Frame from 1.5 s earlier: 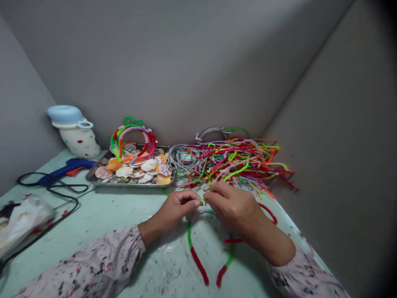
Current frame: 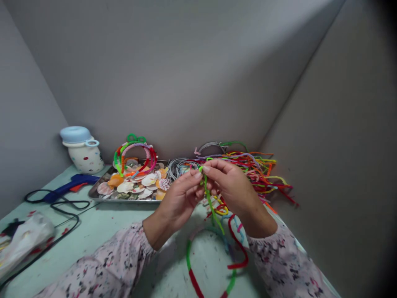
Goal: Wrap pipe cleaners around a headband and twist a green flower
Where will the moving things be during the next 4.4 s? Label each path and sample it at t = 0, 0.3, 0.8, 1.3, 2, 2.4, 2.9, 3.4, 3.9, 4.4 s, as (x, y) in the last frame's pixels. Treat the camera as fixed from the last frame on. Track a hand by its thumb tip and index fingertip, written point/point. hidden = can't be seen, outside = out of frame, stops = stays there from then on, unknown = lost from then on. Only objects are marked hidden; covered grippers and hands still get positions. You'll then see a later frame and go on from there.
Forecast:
lime green pipe cleaner: (208, 195) (207, 195) (209, 197) (208, 196) (203, 199) (204, 197) (204, 197) (203, 199) stops
left hand: (204, 174)/(207, 175) (203, 174)/(205, 179) (205, 175)/(204, 180) (203, 172)/(203, 178) (204, 172)/(202, 184) (205, 172)/(207, 176) (205, 174)/(204, 178) (204, 173)/(203, 174) (204, 180)/(203, 180) (202, 181)/(202, 180)

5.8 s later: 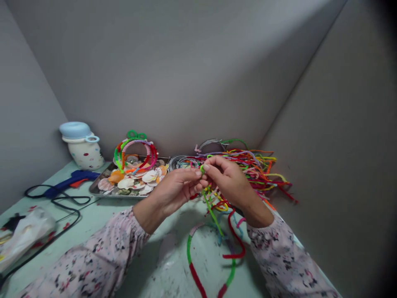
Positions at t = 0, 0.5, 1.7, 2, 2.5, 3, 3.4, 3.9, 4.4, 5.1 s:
lime green pipe cleaner: (205, 197) (199, 197) (197, 199) (196, 200) (194, 201) (200, 214) (198, 193) (194, 206) (202, 207) (210, 219)
left hand: (202, 176)/(207, 174) (202, 178)/(204, 177) (203, 182)/(201, 184) (200, 182)/(198, 184) (197, 180)/(197, 183) (201, 183)/(205, 184) (202, 173)/(202, 178) (205, 175)/(201, 180) (201, 176)/(201, 181) (206, 180)/(204, 184)
right hand: (205, 166)/(203, 171) (205, 168)/(202, 174) (206, 176)/(197, 175) (205, 176)/(197, 177) (204, 180)/(199, 180) (209, 180)/(213, 186) (212, 175)/(201, 161) (209, 173)/(207, 175) (205, 174)/(206, 178) (207, 173)/(208, 180)

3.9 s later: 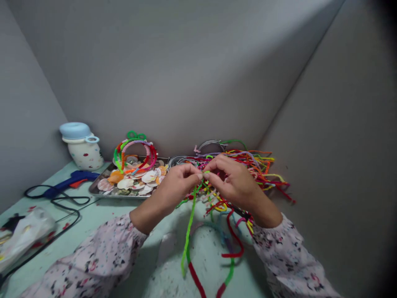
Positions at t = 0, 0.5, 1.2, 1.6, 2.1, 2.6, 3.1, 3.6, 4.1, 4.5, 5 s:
lime green pipe cleaner: (194, 207) (201, 208) (209, 219) (209, 214) (224, 229) (223, 228) (223, 225) (222, 219) (189, 219) (189, 217) (191, 215)
left hand: (204, 176)/(200, 181) (200, 177)/(200, 181) (205, 181)/(203, 185) (197, 181)/(195, 181) (200, 196)/(198, 200) (201, 196)/(198, 202) (202, 197)/(198, 201) (200, 194)/(196, 201) (201, 195)/(196, 200) (202, 196)/(199, 201) (204, 197)/(201, 201)
right hand: (208, 174)/(206, 176) (205, 175)/(205, 179) (206, 174)/(207, 181) (204, 181)/(201, 184) (201, 203)/(201, 207) (203, 204)/(204, 208) (206, 198)/(207, 204) (208, 192)/(205, 198) (203, 199)/(202, 201) (204, 198)/(203, 192) (203, 199)/(203, 192)

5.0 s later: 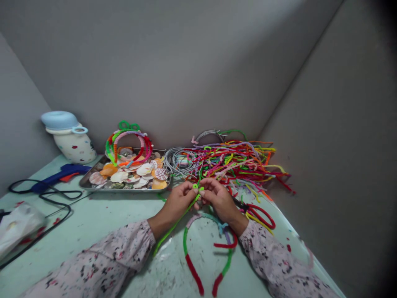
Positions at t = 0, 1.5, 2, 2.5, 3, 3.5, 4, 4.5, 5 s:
lime green pipe cleaner: (188, 208) (189, 206) (189, 206) (184, 203) (183, 201) (183, 202) (196, 191) (201, 196) (194, 188)
left hand: (202, 190)/(199, 194) (202, 191)/(201, 194) (203, 193)/(200, 197) (197, 192)/(196, 198) (195, 194)/(194, 196) (195, 195)/(191, 199) (193, 193)/(192, 199) (195, 199)/(197, 201) (195, 190)/(193, 196)
right hand: (201, 192)/(201, 184) (203, 187)/(202, 185) (202, 188)/(202, 185) (202, 193)/(198, 183) (204, 196)/(197, 191) (201, 196)/(197, 194) (201, 195)/(199, 196) (202, 198)/(203, 200) (203, 195)/(197, 189)

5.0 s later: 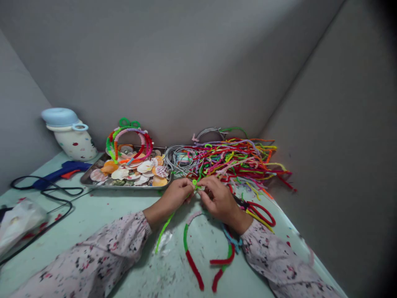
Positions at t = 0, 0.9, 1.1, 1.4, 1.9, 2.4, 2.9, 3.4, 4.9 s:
lime green pipe cleaner: (194, 185) (198, 186) (199, 187) (198, 186) (198, 187) (195, 187) (190, 203) (190, 200) (197, 203)
right hand: (203, 192)/(197, 186) (203, 184)/(202, 191) (203, 184)/(202, 191) (203, 183)/(202, 191) (200, 189)/(200, 190) (199, 191)/(198, 192) (202, 187)/(201, 188) (196, 192)/(198, 196) (199, 193)/(198, 198)

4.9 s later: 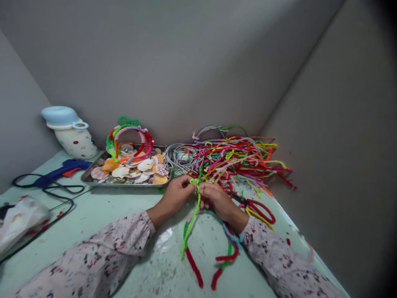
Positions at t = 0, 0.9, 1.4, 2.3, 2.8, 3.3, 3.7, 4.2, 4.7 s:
lime green pipe cleaner: (198, 201) (192, 196) (191, 193) (193, 181) (193, 180) (193, 182) (192, 184) (194, 190) (195, 190)
right hand: (200, 191)/(198, 196) (198, 194)/(194, 193) (199, 195)/(197, 194) (203, 190)/(202, 191) (202, 191)/(202, 190) (201, 186)/(201, 186) (207, 188)/(205, 187) (204, 188)/(204, 179) (204, 188)/(202, 181)

